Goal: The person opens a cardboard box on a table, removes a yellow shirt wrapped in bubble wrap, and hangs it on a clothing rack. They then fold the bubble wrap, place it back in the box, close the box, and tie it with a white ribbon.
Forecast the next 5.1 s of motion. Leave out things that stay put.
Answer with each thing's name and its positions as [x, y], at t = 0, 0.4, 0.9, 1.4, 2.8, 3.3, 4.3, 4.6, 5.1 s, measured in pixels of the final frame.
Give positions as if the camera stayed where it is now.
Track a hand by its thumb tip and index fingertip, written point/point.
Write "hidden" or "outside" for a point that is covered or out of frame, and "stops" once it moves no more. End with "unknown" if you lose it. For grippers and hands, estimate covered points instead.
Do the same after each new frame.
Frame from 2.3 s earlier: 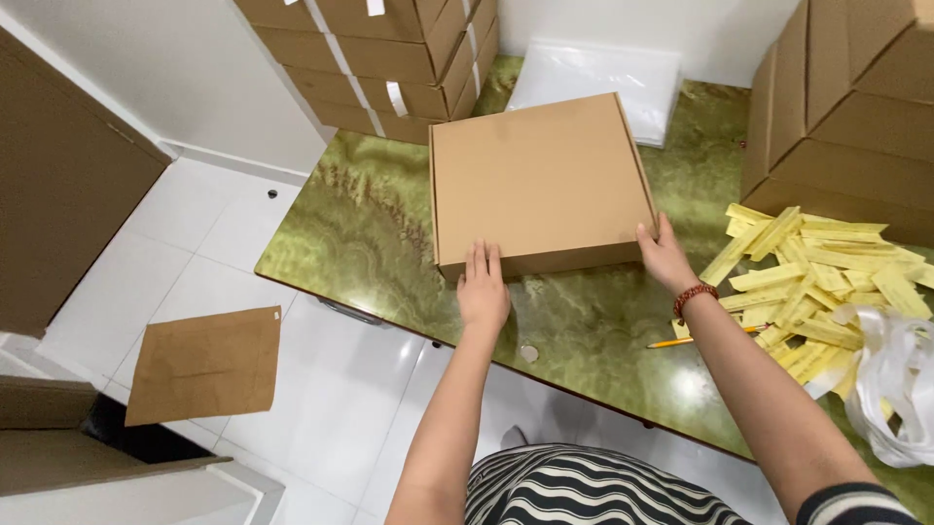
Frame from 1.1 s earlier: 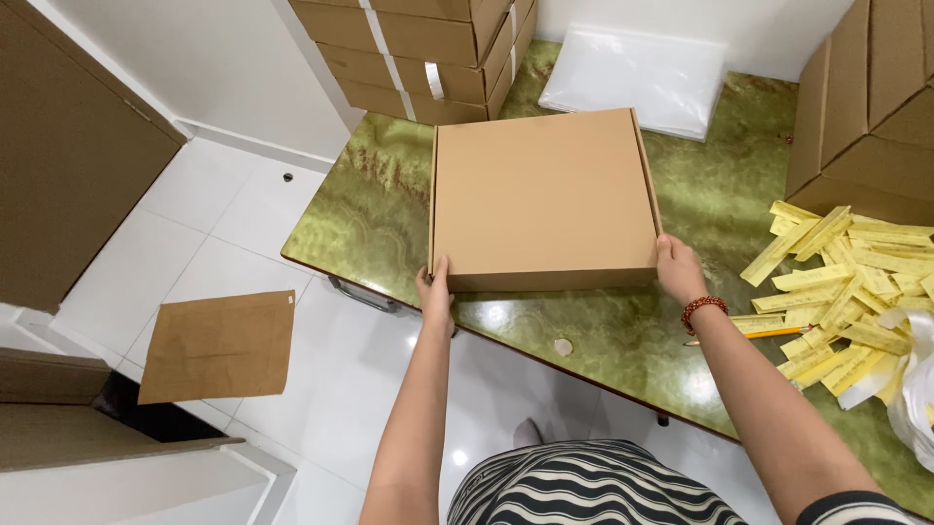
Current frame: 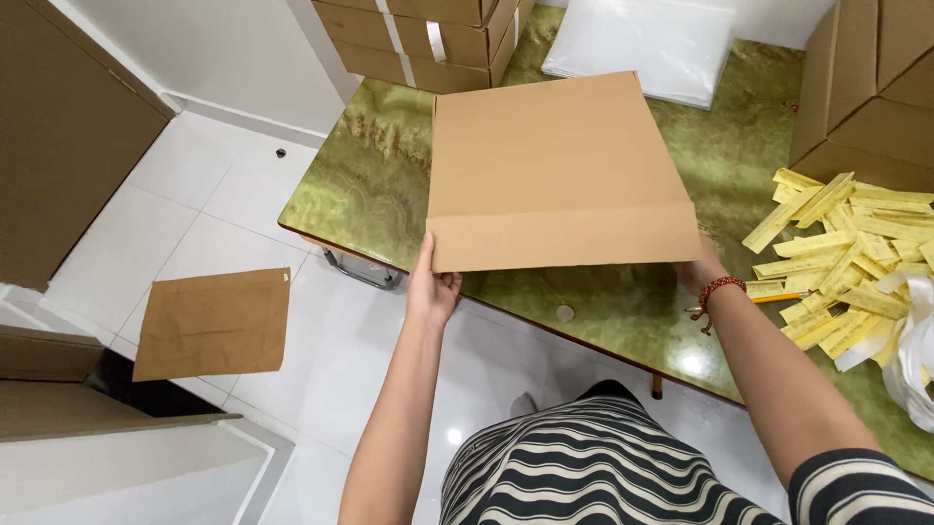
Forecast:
brown cardboard box with hinged lid: [555, 182] [548, 170] [529, 117] [516, 79] [634, 362] stops
clear plastic zip bag: hidden hidden [522, 154] [522, 154] [524, 149] [526, 139] [568, 274] [590, 299] [606, 316]
yellow polo shirt: hidden hidden [510, 104] [510, 104] [510, 104] [508, 126] [541, 190] [548, 225] [548, 225]
left hand: [430, 231]/[436, 242] [410, 180]/[396, 172] [374, 73]/[355, 60] outside [446, 173]/[407, 129] [416, 129]/[414, 112] [483, 363]/[480, 362] [513, 406]/[512, 405] [526, 410]/[525, 431]
right hand: [685, 214]/[669, 218] [640, 218]/[648, 212] [635, 212]/[645, 215] [642, 221]/[643, 225] [627, 162]/[632, 161] [659, 85]/[648, 85] [693, 333]/[684, 314] [688, 354]/[688, 358] [536, 450]/[533, 431]

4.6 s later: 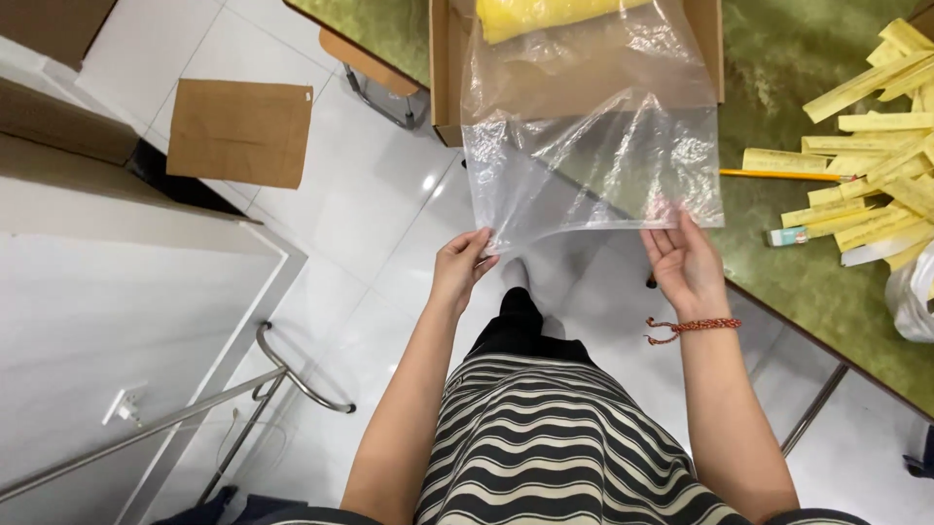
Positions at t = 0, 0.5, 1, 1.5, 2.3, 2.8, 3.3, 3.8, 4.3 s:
clear plastic zip bag: [591, 120] [598, 131] [591, 126] [599, 135] [591, 147] [592, 145] [620, 137] [610, 82] [605, 122]
yellow polo shirt: [555, 15] [555, 15] [555, 15] [555, 15] [555, 15] [555, 15] [555, 15] [555, 15] outside
left hand: [488, 230]/[489, 231] [496, 231]/[492, 251] [502, 234]/[496, 253] [480, 235]/[473, 256] [629, 237]/[637, 190] [561, 182]/[542, 182] [616, 143]/[595, 138] outside outside
right hand: [684, 210]/[681, 214] [495, 264]/[498, 251] [505, 259]/[506, 251] [714, 194]/[693, 203] [735, 182]/[700, 158] [727, 196]/[784, 180] [604, 172]/[596, 161] [567, 114]/[577, 114] [541, 30]/[553, 45]

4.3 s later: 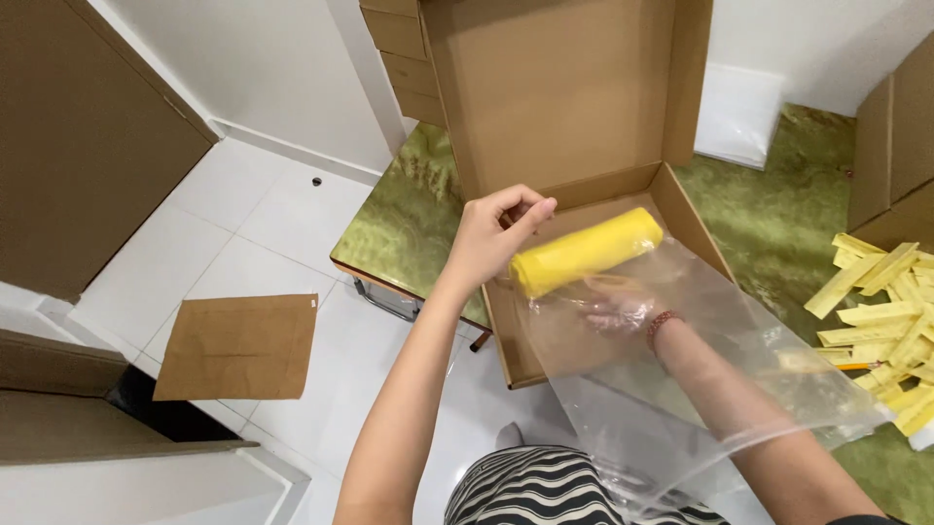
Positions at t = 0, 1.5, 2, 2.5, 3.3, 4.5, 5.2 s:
clear plastic zip bag: [679, 365] [667, 311] [636, 306] [565, 312] [597, 292] [601, 319] [556, 263]
yellow polo shirt: [587, 251] [584, 199] [558, 226] [576, 273] [578, 266] [582, 296] [656, 257]
left hand: [552, 207]/[550, 215] [477, 229]/[484, 235] [439, 240]/[446, 240] [372, 280]/[378, 275] [416, 179]/[432, 188] [436, 192]/[440, 194] [386, 185]/[393, 196]
right hand: [582, 279]/[586, 281] [583, 207]/[568, 213] [583, 247]/[560, 256] [610, 291]/[600, 282] [613, 260]/[594, 258] [646, 324]/[621, 306] [708, 278]/[694, 275]

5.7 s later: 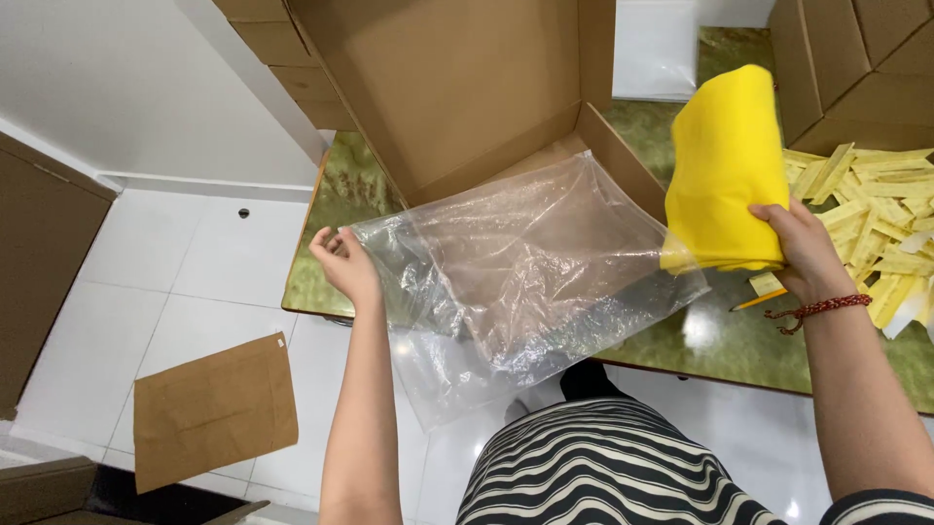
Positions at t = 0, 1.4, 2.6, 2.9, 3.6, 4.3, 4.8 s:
clear plastic zip bag: [518, 284] [784, 352] stops
yellow polo shirt: [727, 172] outside outside outside outside outside outside
left hand: [342, 232]/[333, 232] outside outside outside outside outside outside
right hand: [753, 209]/[750, 194] outside outside outside outside outside outside

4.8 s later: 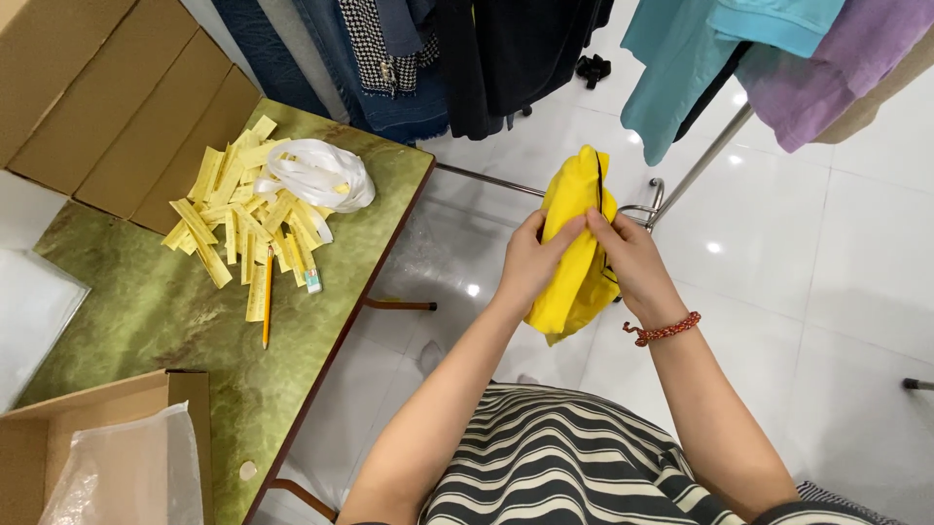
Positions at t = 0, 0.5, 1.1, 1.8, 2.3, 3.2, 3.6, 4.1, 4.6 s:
yellow polo shirt: [575, 248] [588, 211] [595, 176] [647, 7] outside outside outside outside [575, 104]
pale green plastic hanger: hidden hidden outside outside outside outside outside outside [748, 31]
left hand: [583, 213]/[566, 224] [588, 172]/[584, 169] [595, 108]/[597, 137] outside outside outside outside outside outside
right hand: [587, 208]/[580, 213] [584, 209]/[586, 177] [625, 142]/[636, 74] outside outside outside outside outside [744, 94]/[760, 92]

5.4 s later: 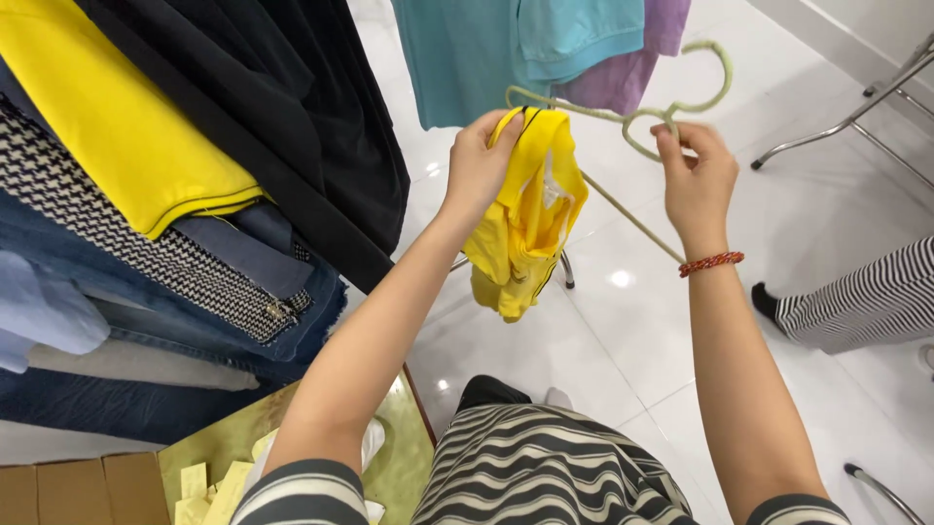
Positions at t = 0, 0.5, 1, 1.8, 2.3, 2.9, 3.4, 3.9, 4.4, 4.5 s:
yellow polo shirt: [525, 216] [484, 227] [470, 234] [483, 257] [530, 242] [496, 232] [543, 249] [561, 233] [556, 238] [550, 240]
pale green plastic hanger: [642, 146] [605, 143] [665, 165] [541, 190] [564, 191] [565, 177] [565, 182] [604, 162] [593, 162] [588, 168]
left hand: [517, 115]/[526, 121] [457, 124]/[466, 132] [456, 144]/[466, 153] [462, 148]/[447, 169] [475, 192]/[466, 168] [507, 199]/[508, 169] [433, 221]/[439, 202] [453, 201]/[448, 199] [436, 174]/[440, 170] [434, 169]/[434, 165]
right hand: [663, 133]/[655, 129] [684, 115]/[666, 118] [646, 73]/[660, 111] [569, 117]/[560, 149] [612, 109]/[612, 144] [574, 131]/[572, 154] [590, 114]/[613, 155] [649, 104]/[649, 144] [636, 119]/[637, 154] [632, 128]/[635, 162]

